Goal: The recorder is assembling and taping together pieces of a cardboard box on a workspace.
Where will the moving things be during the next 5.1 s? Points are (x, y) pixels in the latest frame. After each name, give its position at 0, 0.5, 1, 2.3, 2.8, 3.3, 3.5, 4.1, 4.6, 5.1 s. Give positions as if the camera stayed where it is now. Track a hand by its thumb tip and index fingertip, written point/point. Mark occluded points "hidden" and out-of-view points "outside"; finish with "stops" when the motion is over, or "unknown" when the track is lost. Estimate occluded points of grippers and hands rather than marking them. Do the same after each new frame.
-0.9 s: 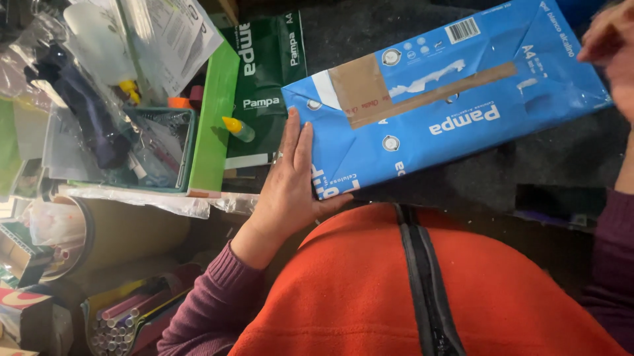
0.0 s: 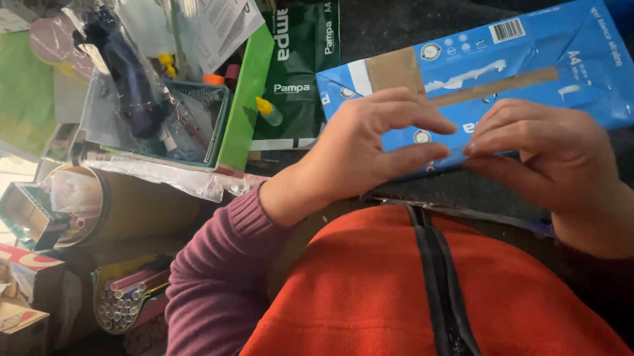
small piece of clear tape: (459, 153) (449, 161) (445, 85) (387, 116) (386, 118) (386, 113) (388, 114) (388, 109) (388, 113) hidden
left hand: (441, 157)/(448, 133) (459, 137)/(455, 141) (373, 136)/(361, 127) (375, 166)/(369, 149) (372, 165)/(368, 150) (371, 156)/(366, 144) (371, 155)/(367, 141) (366, 149)/(363, 141) (390, 185)/(384, 136) (393, 202)/(387, 122)
right hand: (471, 172)/(478, 153) (466, 173)/(471, 161) (451, 74)/(456, 77) (387, 112)/(391, 111) (396, 115)/(390, 110) (401, 128)/(389, 111) (406, 124)/(392, 108) (426, 115)/(395, 111) (421, 124)/(397, 118) (445, 119)/(426, 102)

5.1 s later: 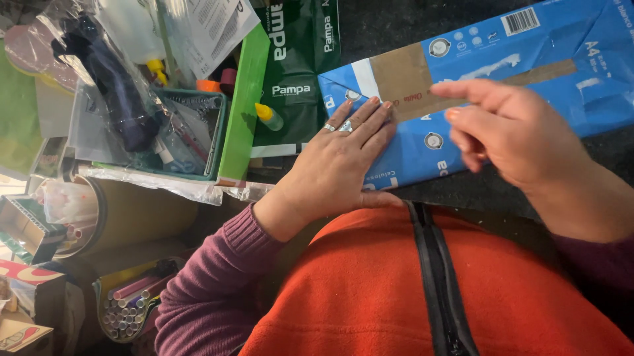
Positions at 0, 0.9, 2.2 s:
blue Pampa paper-wrapped box: (488, 87) (488, 87) (522, 88)
left hand: (402, 205)/(392, 120) (430, 205)/(405, 115) (367, 168)/(333, 117)
right hand: (454, 115)/(433, 96) (468, 129)/(457, 122) outside

